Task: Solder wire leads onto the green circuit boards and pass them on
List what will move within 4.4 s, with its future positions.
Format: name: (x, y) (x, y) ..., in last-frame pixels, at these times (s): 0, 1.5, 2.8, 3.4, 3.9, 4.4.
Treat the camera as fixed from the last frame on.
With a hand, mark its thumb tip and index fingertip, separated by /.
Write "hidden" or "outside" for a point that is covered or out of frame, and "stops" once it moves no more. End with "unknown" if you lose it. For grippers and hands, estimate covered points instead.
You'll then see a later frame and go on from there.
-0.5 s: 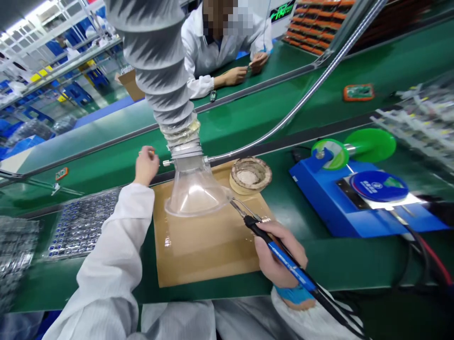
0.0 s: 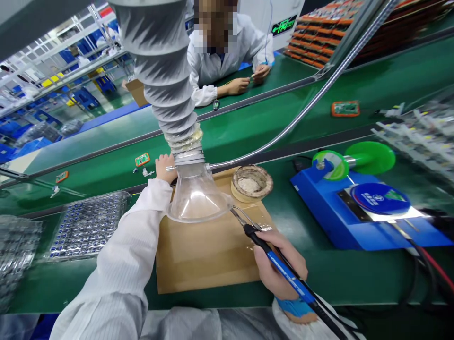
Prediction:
blue and black soldering iron: (278, 263) (216, 265) (211, 268) (218, 267) (239, 267) (263, 273)
green circuit board in orange case: hidden (201, 244) (195, 250) (200, 250) (205, 245) (211, 240)
right hand: (255, 245)/(256, 236) (200, 261)/(202, 241) (191, 276)/(201, 251) (197, 272)/(210, 251) (213, 254)/(219, 244) (239, 261)/(239, 258)

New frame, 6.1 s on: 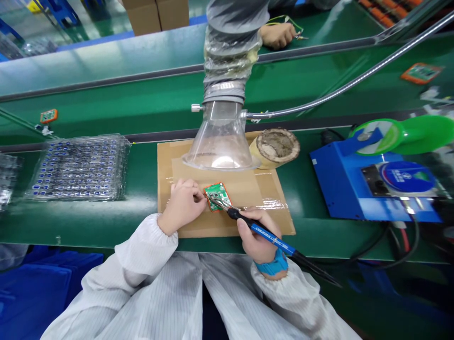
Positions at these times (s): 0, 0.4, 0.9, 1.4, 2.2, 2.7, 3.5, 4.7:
blue and black soldering iron: (261, 230) (262, 230) (260, 229) (263, 230) (264, 229) (262, 229) (263, 231) (277, 221)
green circuit board in orange case: (216, 196) (217, 196) (217, 197) (218, 197) (217, 195) (217, 195) (218, 196) (167, 143)
left hand: (203, 200)/(202, 205) (203, 199)/(202, 205) (202, 199)/(201, 205) (203, 199)/(201, 205) (200, 201)/(200, 205) (202, 199)/(200, 205) (201, 199)/(200, 205) (158, 130)/(152, 135)
right hand: (238, 218)/(239, 218) (239, 219)/(240, 218) (238, 218)/(239, 217) (240, 218)/(242, 216) (239, 219)/(242, 217) (239, 218)/(241, 217) (239, 219)/(241, 217) (258, 212)/(264, 208)

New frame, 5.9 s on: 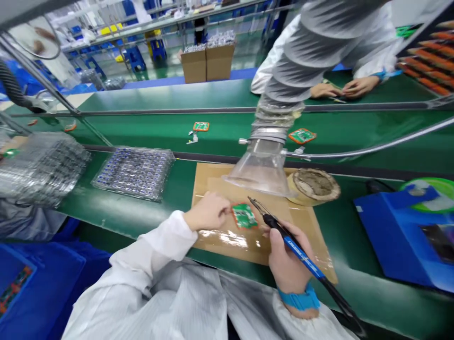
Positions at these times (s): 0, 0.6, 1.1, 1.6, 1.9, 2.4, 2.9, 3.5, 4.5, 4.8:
blue and black soldering iron: (294, 246) (259, 237) (259, 235) (258, 235) (260, 236) (272, 240) (272, 239) (297, 253) (292, 252) (296, 255)
green circuit board in orange case: (244, 216) (234, 220) (233, 221) (235, 221) (239, 220) (270, 213) (272, 208) (262, 207) stops
left hand: (222, 214)/(226, 215) (127, 183)/(130, 182) (125, 167)/(127, 164) (131, 159)/(133, 162) (140, 156)/(142, 159) (249, 229)/(236, 231) (242, 221)/(236, 225) (229, 211)/(228, 216) stops
right hand: (273, 229)/(278, 223) (244, 231)/(249, 218) (243, 229)/(249, 218) (243, 227)/(248, 215) (245, 227)/(249, 216) (246, 225)/(256, 218) (249, 222)/(256, 218) (270, 236)/(270, 233) stops

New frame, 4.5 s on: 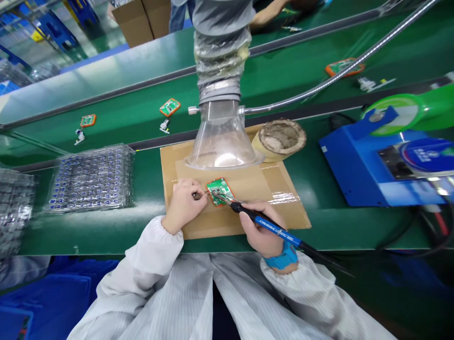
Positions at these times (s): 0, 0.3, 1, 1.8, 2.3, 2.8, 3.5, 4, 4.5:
blue and black soldering iron: (266, 222) (270, 223) (306, 215) (300, 214) (294, 213) (296, 212) (299, 218) (238, 223) (229, 219)
green circuit board in orange case: (220, 191) (220, 192) (220, 192) (213, 195) (120, 124) stops
green circuit board in orange case: (170, 107) (170, 107) (170, 107) (170, 107) (131, 111) (127, 119) (216, 221) (206, 213) (196, 213)
left hand: (204, 195)/(203, 201) (204, 195)/(203, 201) (204, 195)/(202, 201) (195, 196)/(191, 199) (138, 121)/(131, 120) (129, 125)/(124, 128) (208, 211)/(203, 213) (192, 200)/(191, 195) (76, 182)/(80, 177)
right hand: (240, 212)/(242, 210) (242, 212)/(244, 209) (278, 200)/(280, 199) (271, 199)/(279, 189) (268, 202)/(275, 194) (269, 201)/(275, 193) (274, 200)/(277, 192) (217, 217)/(214, 201) (215, 219)/(212, 198)

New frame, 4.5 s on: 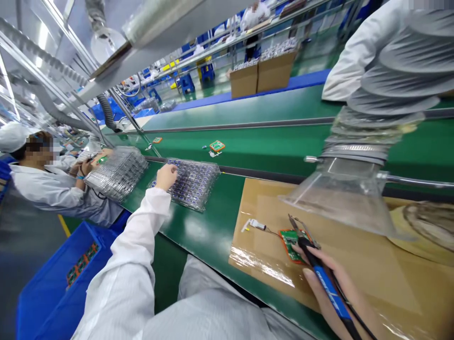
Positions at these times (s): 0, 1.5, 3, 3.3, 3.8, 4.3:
blue and black soldering iron: (325, 279) (357, 286) (383, 306) (384, 306) (384, 305) (390, 311)
left hand: (175, 172)/(177, 170) (309, 263)/(293, 260) (276, 236)/(275, 241) stops
right hand: (303, 266)/(303, 244) (311, 258)/(319, 249) (336, 272)/(340, 272) stops

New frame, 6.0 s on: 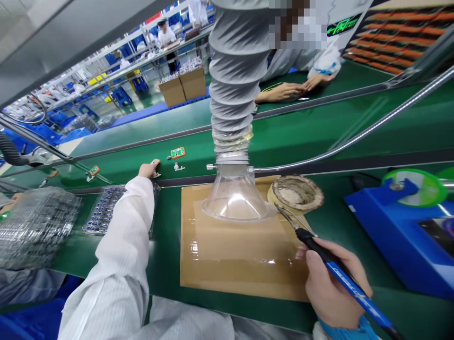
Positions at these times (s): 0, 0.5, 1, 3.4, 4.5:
blue and black soldering iron: (337, 270) (285, 271) (246, 272) (254, 280) (268, 274)
green circuit board in orange case: (155, 163) (198, 234) (211, 264) (210, 282) (228, 248)
left hand: (160, 159)/(158, 161) (201, 217)/(196, 225) (176, 248)/(177, 250) (233, 284)/(225, 273) (222, 246)/(222, 252)

